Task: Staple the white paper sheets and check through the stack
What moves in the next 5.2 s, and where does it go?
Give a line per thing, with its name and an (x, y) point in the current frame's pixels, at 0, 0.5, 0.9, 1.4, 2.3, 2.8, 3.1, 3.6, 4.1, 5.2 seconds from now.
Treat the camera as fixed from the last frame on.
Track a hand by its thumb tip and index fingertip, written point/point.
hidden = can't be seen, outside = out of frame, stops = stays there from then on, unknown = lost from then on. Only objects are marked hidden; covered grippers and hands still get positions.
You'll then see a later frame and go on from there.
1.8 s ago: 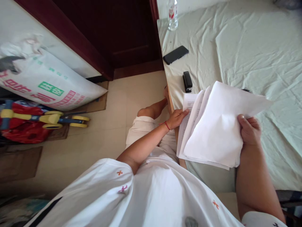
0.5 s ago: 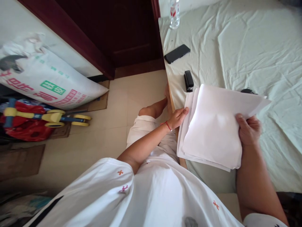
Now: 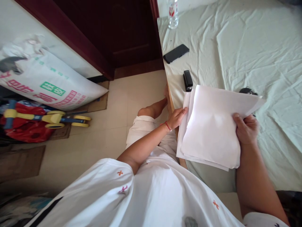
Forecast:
stack of white paper sheets: (211, 127) (209, 126) (214, 123) (216, 125) (210, 127) (210, 129) (210, 129) (211, 126) (221, 126) (208, 128)
left hand: (187, 107)/(182, 117) (186, 106)/(184, 115) (185, 106)/(185, 114) (184, 105)/(188, 112) (183, 105)/(179, 115) (184, 107)/(181, 116) (186, 107)/(184, 115) (185, 106)/(187, 112) (185, 106)/(190, 110) (188, 109)/(185, 115)
right hand: (234, 115)/(234, 112) (233, 115)/(233, 112) (242, 114)/(243, 111) (238, 114)/(238, 116) (231, 117)/(232, 114) (230, 117)/(230, 114) (229, 117)/(229, 115) (237, 116)/(238, 113) (249, 114)/(249, 119) (233, 115)/(233, 115)

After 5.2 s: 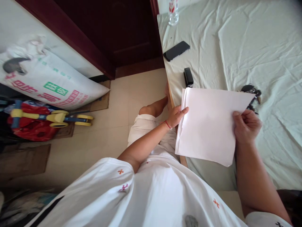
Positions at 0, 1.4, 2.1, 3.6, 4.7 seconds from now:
stack of white paper sheets: (209, 126) (209, 129) (204, 92) (219, 114) (205, 111)
left hand: (188, 107)/(185, 113) (196, 115)/(198, 114) (180, 92)/(182, 92) (186, 106)/(187, 103) (188, 109)/(187, 103)
right hand: (234, 113)/(235, 113) (232, 114)/(232, 112) (241, 124)/(234, 117) unknown

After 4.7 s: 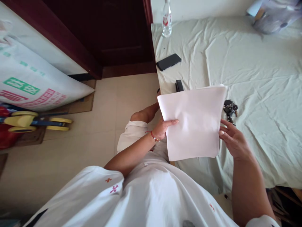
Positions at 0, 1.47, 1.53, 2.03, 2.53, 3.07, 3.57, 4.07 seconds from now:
stack of white paper sheets: (193, 123) (213, 113) (211, 116) (202, 123) (194, 138) (196, 142) stops
right hand: (219, 131)/(218, 120) (213, 120)/(217, 112) (211, 121)/(215, 113) (213, 126)/(212, 123) (222, 115)/(225, 106) (194, 111)/(193, 110) (193, 110)/(192, 111) (194, 109)/(191, 112)

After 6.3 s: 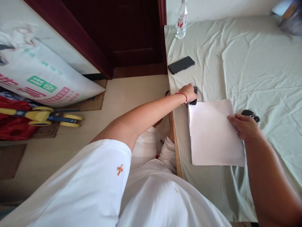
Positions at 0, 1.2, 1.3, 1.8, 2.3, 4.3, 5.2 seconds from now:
stack of white paper sheets: (216, 133) (216, 135) (216, 136) (211, 153) (200, 145) (207, 128) (214, 131)
left hand: (199, 96)/(195, 90) (200, 101)/(190, 98) (201, 100)/(189, 98) unknown
right hand: (227, 117)/(229, 118) (228, 121)/(229, 121) (227, 121)/(229, 121) (229, 138)/(228, 137) (224, 135)/(220, 134) (230, 134)/(228, 133) (233, 137)/(233, 136)

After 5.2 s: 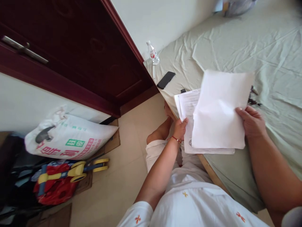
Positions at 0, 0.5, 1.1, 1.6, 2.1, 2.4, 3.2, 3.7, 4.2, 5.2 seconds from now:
stack of white paper sheets: (217, 113) (210, 120) (213, 118) (220, 118) (220, 112) (215, 119) stops
left hand: (190, 118)/(190, 115) (192, 119)/(189, 114) (184, 115)/(187, 114) (189, 118)/(190, 114) (191, 118)/(189, 114) (190, 118)/(188, 114) (184, 116)/(186, 114) stops

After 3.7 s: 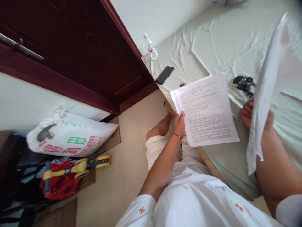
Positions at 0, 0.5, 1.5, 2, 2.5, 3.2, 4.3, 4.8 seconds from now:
stack of white paper sheets: (215, 110) (216, 111) (215, 112) (225, 104) (225, 113) (215, 111) (213, 113) (213, 113)

